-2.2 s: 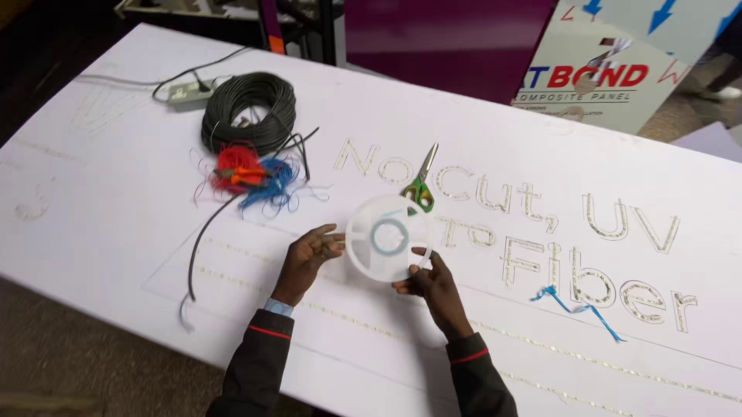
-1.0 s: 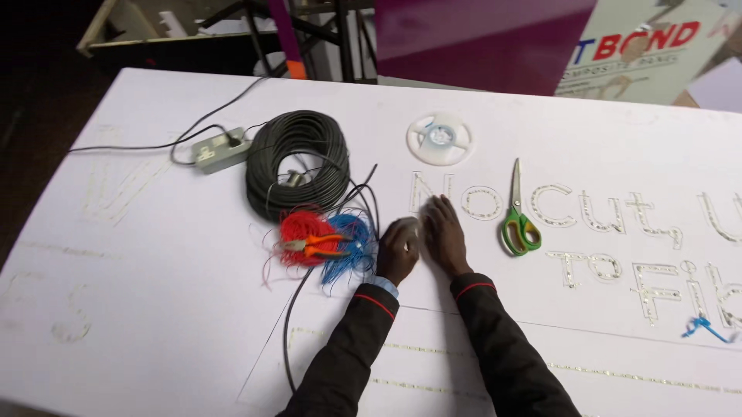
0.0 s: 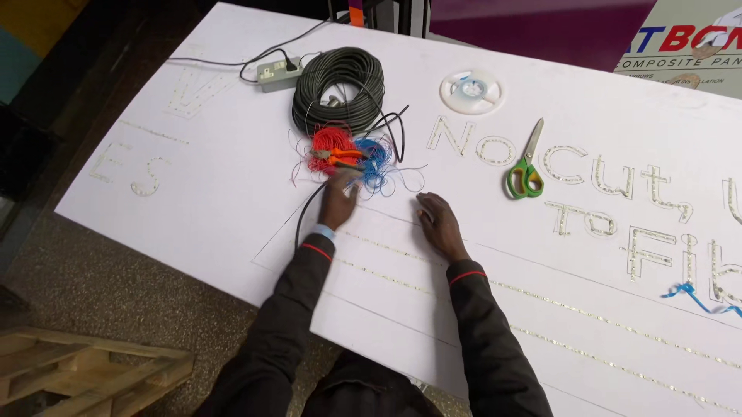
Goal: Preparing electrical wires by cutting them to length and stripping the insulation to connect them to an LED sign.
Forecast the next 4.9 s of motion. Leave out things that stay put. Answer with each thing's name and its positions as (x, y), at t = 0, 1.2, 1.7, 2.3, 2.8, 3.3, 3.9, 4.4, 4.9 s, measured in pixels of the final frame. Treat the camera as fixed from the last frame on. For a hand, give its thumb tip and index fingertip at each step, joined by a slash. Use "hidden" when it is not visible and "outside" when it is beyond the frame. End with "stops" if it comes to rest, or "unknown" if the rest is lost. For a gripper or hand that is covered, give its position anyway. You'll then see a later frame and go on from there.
bundle of blue wire: (372, 160) (362, 164) (357, 195) (352, 200) (379, 101) (449, 63) (439, 72) stops
bundle of red wire: (332, 148) (323, 145) (373, 136) (358, 171) (402, 119) (473, 75) (457, 88) (447, 87) (447, 87)
orange-handled pliers: (340, 156) (327, 154) (381, 150) (361, 176) (457, 161) (492, 72) (477, 102) (457, 132) (424, 153)
black electrical cable: (305, 211) (320, 200) (314, 171) (314, 171) (314, 171) (314, 171) (314, 171) (314, 171) (337, 155)
left hand: (357, 182)/(362, 173) (314, 193)/(316, 191) (354, 196)/(357, 168) (353, 194)/(359, 185) (380, 107)/(387, 101) (447, 72)/(439, 67) (450, 122)/(454, 99) (401, 136)/(407, 128) (329, 160)/(327, 159)
right hand: (417, 211)/(418, 196) (325, 168)/(339, 150) (370, 154)/(380, 151) (355, 184)/(361, 195) (443, 169)/(463, 141) (476, 93)/(497, 59) (470, 117)/(474, 92) (454, 147)/(452, 129) (420, 172)/(425, 157)

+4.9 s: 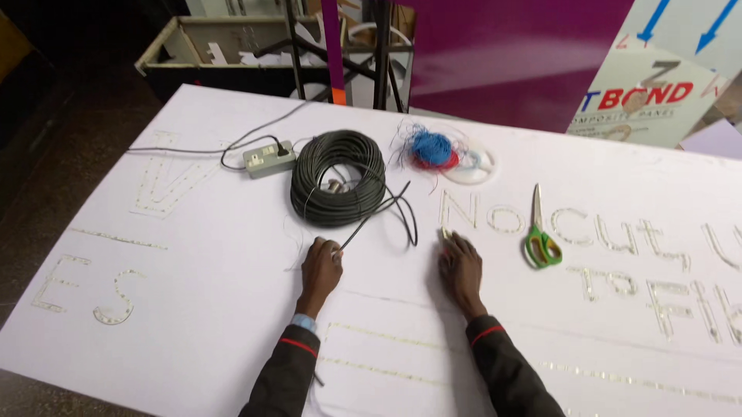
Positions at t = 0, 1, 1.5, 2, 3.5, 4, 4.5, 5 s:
orange-handled pliers: (449, 241) (456, 261) stops
small orange solder spool: (335, 186) (335, 186) (335, 186) (335, 186) hidden (349, 179) (351, 175) (334, 154)
black electrical cable: (345, 243) (371, 295) (389, 268) (404, 289) (411, 295) (416, 285) (415, 271) (392, 245)
left hand: (341, 253)/(339, 251) (379, 232)/(377, 223) (374, 273)/(388, 254) (359, 295)/(365, 289) (335, 177)/(336, 177) (354, 185)/(346, 189) (342, 182)/(348, 174) (340, 160)/(339, 131)
right hand: (442, 257)/(443, 240) (373, 321)/(360, 315) (400, 252)/(391, 246) (501, 239)/(491, 232) (426, 240)/(414, 228) (424, 236)/(423, 226) (433, 224)/(430, 215) (416, 210)/(416, 201)

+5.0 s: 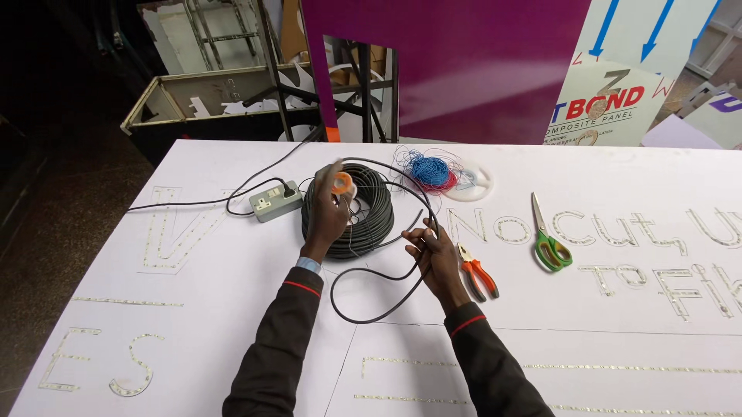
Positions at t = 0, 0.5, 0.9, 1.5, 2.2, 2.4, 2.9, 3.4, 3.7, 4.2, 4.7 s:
small orange solder spool: (341, 184) (328, 182) (409, 179) (410, 191) (413, 198) stops
black electrical cable: (406, 266) (479, 258) (459, 287) (461, 286) (382, 287) (386, 298) (498, 292) (389, 304) (376, 310) (454, 367) (371, 345)
left hand: (348, 190)/(345, 162) (328, 176)/(320, 165) (420, 179)/(410, 166) (418, 207)/(402, 199) (402, 272)/(407, 282) (356, 273)/(356, 270) (379, 241)/(369, 208) (357, 284)/(371, 297) (366, 299)/(376, 302) (364, 250)/(375, 243) (353, 323)/(364, 333)
right hand: (427, 229)/(424, 219) (523, 250)/(525, 243) (493, 261)/(494, 250) (490, 262)/(488, 248) (405, 243)/(383, 244) (397, 262)/(389, 247) (547, 274)/(541, 259) (411, 268)/(401, 270) (376, 266)/(375, 281) (477, 330)/(463, 327) (372, 300)/(363, 317)

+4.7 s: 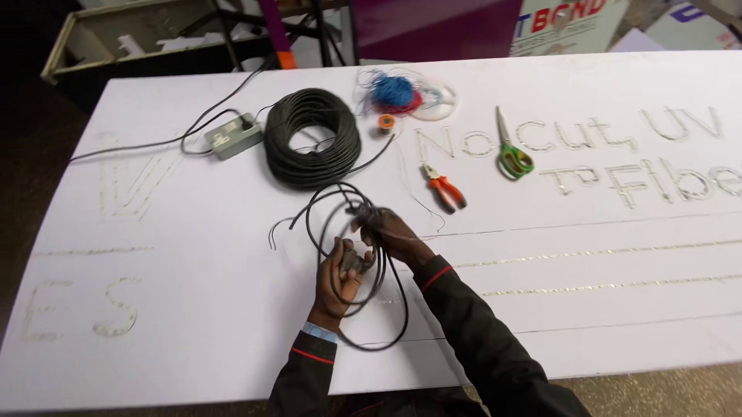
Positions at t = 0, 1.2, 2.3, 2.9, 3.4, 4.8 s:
black electrical cable: (357, 255) (350, 251) (445, 221) (452, 227) (474, 198) (581, 206)
left hand: (337, 240)/(349, 247) (309, 235)/(335, 250) (435, 205)/(428, 178) (412, 198)/(410, 196) (438, 163)/(423, 175) (697, 156)/(689, 161)
right hand: (353, 212)/(346, 229) (363, 211)/(357, 221) (465, 218)/(455, 204) (480, 223)/(476, 199) (477, 161)/(478, 158) (659, 187)/(663, 172)

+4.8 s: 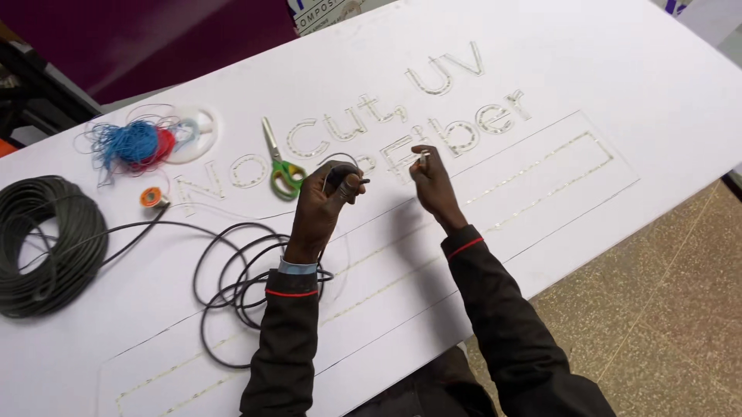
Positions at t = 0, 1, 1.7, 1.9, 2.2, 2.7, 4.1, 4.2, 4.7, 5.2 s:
orange-handled pliers: hidden (440, 176) (459, 190) (476, 180) (505, 165) (503, 166) (479, 152) (468, 145) (514, 188) (577, 124)
black electrical cable: (246, 284) (302, 268) (283, 275) (290, 273) (310, 260) (325, 253) (326, 253) (319, 256) (312, 262) (339, 253)
left hand: (356, 174)/(359, 177) (428, 156)/(423, 154) (420, 176)/(420, 176) (437, 166)/(435, 164) (467, 153)/(466, 152) (471, 155)/(470, 155) (463, 116)/(472, 115) (429, 106)/(440, 102) (314, 133)/(315, 132) (430, 151)/(429, 145)
right hand: (412, 168)/(413, 150) (449, 190)/(438, 172) (471, 196)/(451, 193) (487, 186)/(471, 189) (522, 172)/(504, 173) (524, 174)/(506, 173) (486, 166)/(484, 164) (475, 157)/(468, 154) (541, 194)/(513, 177) (581, 139)/(568, 124)

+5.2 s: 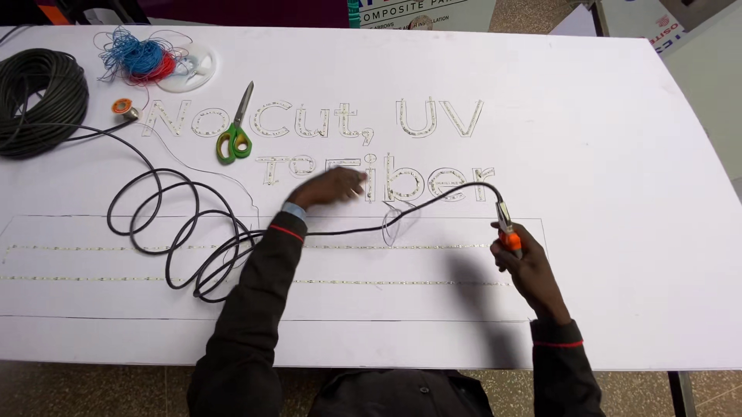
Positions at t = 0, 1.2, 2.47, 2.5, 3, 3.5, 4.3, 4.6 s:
orange-handled pliers: (509, 233) (424, 210) (517, 177) (500, 183) (386, 200) (494, 164) (397, 198) (411, 202)
black electrical cable: (185, 232) (192, 235) (183, 215) (185, 212) (289, 182) (292, 168) (248, 189) (246, 188)
left hand: (356, 186)/(365, 180) (393, 211)/(394, 203) (223, 146)/(265, 148) (209, 137)/(254, 131) (411, 132)/(411, 108) (306, 185)/(298, 175) (374, 218)/(377, 216) (356, 208)/(354, 207)
right hand: (493, 248)/(492, 228) (411, 227)/(420, 208) (495, 173)/(514, 160) (480, 176)/(495, 163) (379, 204)/(377, 196) (486, 155)/(491, 149) (380, 210)/(380, 181) (392, 209)/(415, 188)

